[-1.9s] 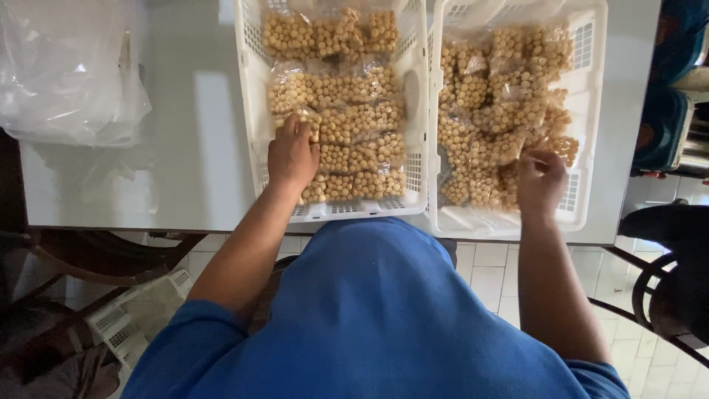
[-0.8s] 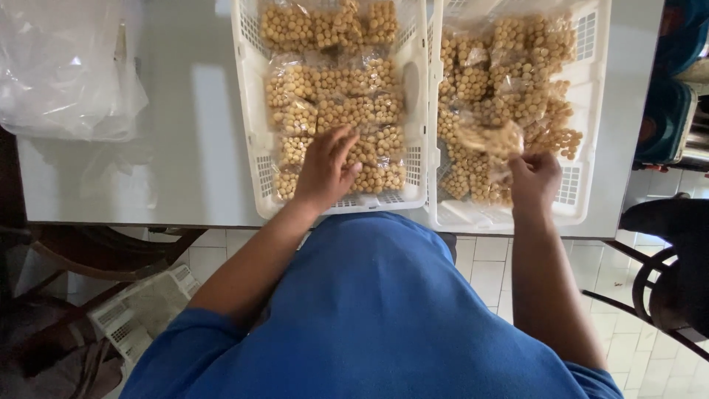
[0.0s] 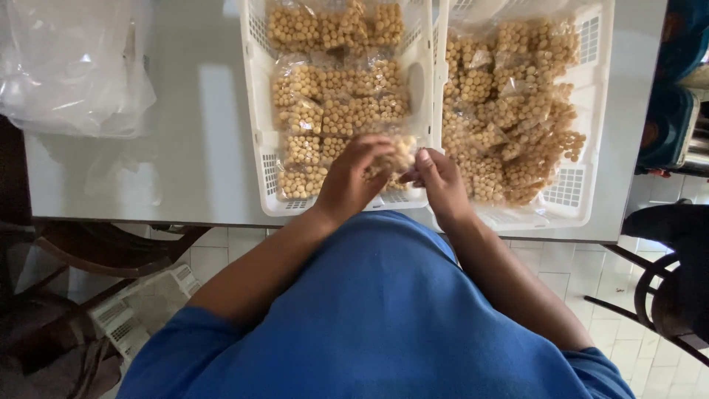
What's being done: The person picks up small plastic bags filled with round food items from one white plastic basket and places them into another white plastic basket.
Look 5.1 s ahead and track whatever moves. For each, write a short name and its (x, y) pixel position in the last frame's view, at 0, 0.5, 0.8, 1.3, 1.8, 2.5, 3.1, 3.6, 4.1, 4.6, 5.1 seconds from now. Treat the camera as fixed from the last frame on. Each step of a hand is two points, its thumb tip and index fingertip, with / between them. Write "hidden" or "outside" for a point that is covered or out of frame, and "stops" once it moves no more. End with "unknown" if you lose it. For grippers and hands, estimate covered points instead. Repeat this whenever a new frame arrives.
clear bag of round snacks: (397, 152) (385, 141) (383, 137) (367, 144) (284, 90) (289, 110) (295, 116) stops
clear bag of round snacks: (465, 179) (465, 179) (465, 179) (465, 179) (461, 178) (458, 177) (467, 134) (409, 137) (398, 146) (411, 139) (400, 137)
left hand: (393, 168)/(396, 148) (385, 157)/(375, 156) (385, 161)/(379, 152) (351, 145)/(349, 127) (278, 113)/(281, 108) (328, 149)/(321, 118) (369, 162)/(366, 151) (406, 149)/(405, 150) (395, 153)/(392, 156) (401, 162)/(405, 149) (397, 159)/(389, 152)
right hand: (422, 150)/(412, 166) (390, 159)/(395, 146) (389, 160)/(394, 151) (382, 167)/(385, 139) (446, 156)/(445, 139) (450, 194)/(458, 172) (481, 131)/(485, 143) (420, 167)/(425, 153) (409, 154)/(423, 138) (413, 150)/(414, 147) (401, 153)/(404, 151)

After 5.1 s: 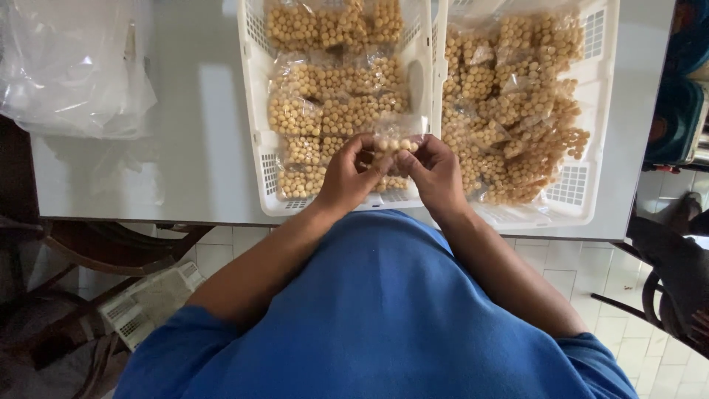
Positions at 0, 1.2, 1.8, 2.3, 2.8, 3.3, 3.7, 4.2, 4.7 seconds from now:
clear bag of round snacks: (398, 136) (378, 54) stops
clear bag of round snacks: hidden (473, 171) (459, 162) (406, 145) (386, 167) (393, 162) (393, 160) (349, 64) (349, 62)
left hand: (395, 158)/(387, 151) (377, 81)/(387, 67) (385, 145)/(390, 124) (406, 168)/(402, 156) (380, 179)/(376, 178) (385, 183)/(387, 170) (392, 178)/(385, 171) (347, 83)/(342, 38) (375, 118)/(380, 95)
right hand: (399, 151)/(402, 150) (467, 180)/(466, 181) (462, 173)/(465, 169) (412, 168)/(407, 158) (388, 176)/(394, 167) (381, 166)/(387, 169) (396, 175)/(400, 158) (491, 154)/(493, 148) (501, 131)/(494, 121)

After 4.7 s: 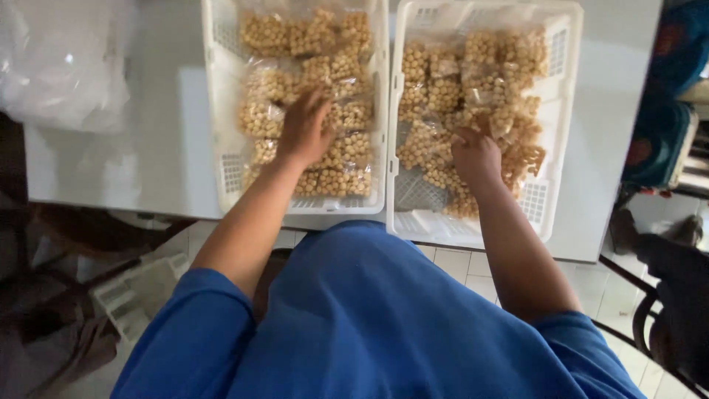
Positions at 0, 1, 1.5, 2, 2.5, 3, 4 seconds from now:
clear bag of round snacks: (473, 125) (365, 148) (300, 130) (257, 136) (267, 114) (282, 69) (288, 67)
left hand: (329, 122)/(334, 100) (364, 151)/(369, 139) (293, 148)/(290, 153) (250, 152)/(248, 138) (263, 142)/(259, 125) (280, 70)/(264, 43) (283, 133)/(289, 112)
right hand: (456, 142)/(453, 132) (377, 156)/(371, 152) (312, 149)/(318, 155) (276, 145)/(286, 145) (262, 124)/(268, 124) (368, 130)/(368, 109) (415, 157)/(419, 161)

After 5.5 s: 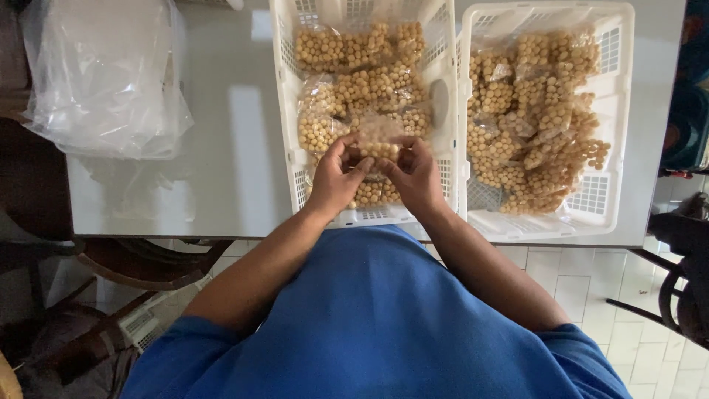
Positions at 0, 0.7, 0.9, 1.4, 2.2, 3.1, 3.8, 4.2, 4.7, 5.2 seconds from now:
clear bag of round snacks: (378, 142) (334, 80) (336, 79) (335, 80) (335, 80) (335, 80) (335, 80) (335, 80) hidden hidden
clear bag of round snacks: (480, 141) (480, 141) (480, 141) (480, 133) (484, 97) (390, 128) (379, 122) (315, 60) (325, 69) (328, 78)
left hand: (373, 160)/(365, 138) (316, 85)/(327, 57) (337, 93)/(339, 85) (362, 138)/(368, 120) (404, 144)/(405, 132) (385, 147)/(375, 130) (378, 141)/(368, 133) (302, 74)/(305, 33) (323, 88)/(346, 61) (349, 109)/(346, 81)
right hand: (375, 161)/(389, 142) (501, 139)/(500, 132) (473, 161)/(475, 144) (464, 157)/(469, 149) (477, 139)/(476, 117) (388, 143)/(393, 135) (392, 151)/(399, 133) (436, 134)/(441, 123) (526, 144)/(526, 132) (488, 166)/(489, 158)

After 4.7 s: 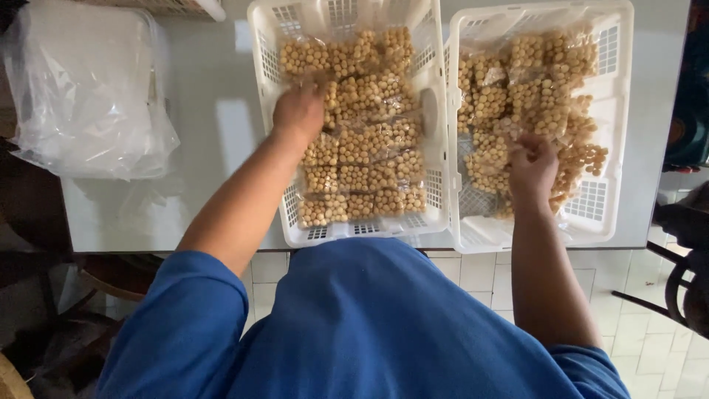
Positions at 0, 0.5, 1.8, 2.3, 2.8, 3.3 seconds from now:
clear bag of round snacks: (487, 152) (487, 151) (446, 124) (394, 142) (391, 121) (392, 126)
left hand: (308, 99)/(330, 71) (336, 120)/(332, 91) (426, 145)/(424, 111) (397, 154)/(390, 143) (400, 155)/(396, 127) (389, 143)/(385, 142)
right hand: (518, 152)/(518, 139) (481, 172)/(482, 163) (464, 127)/(464, 108) (407, 144)/(412, 141) (390, 132)/(385, 132) (396, 130)/(393, 139)

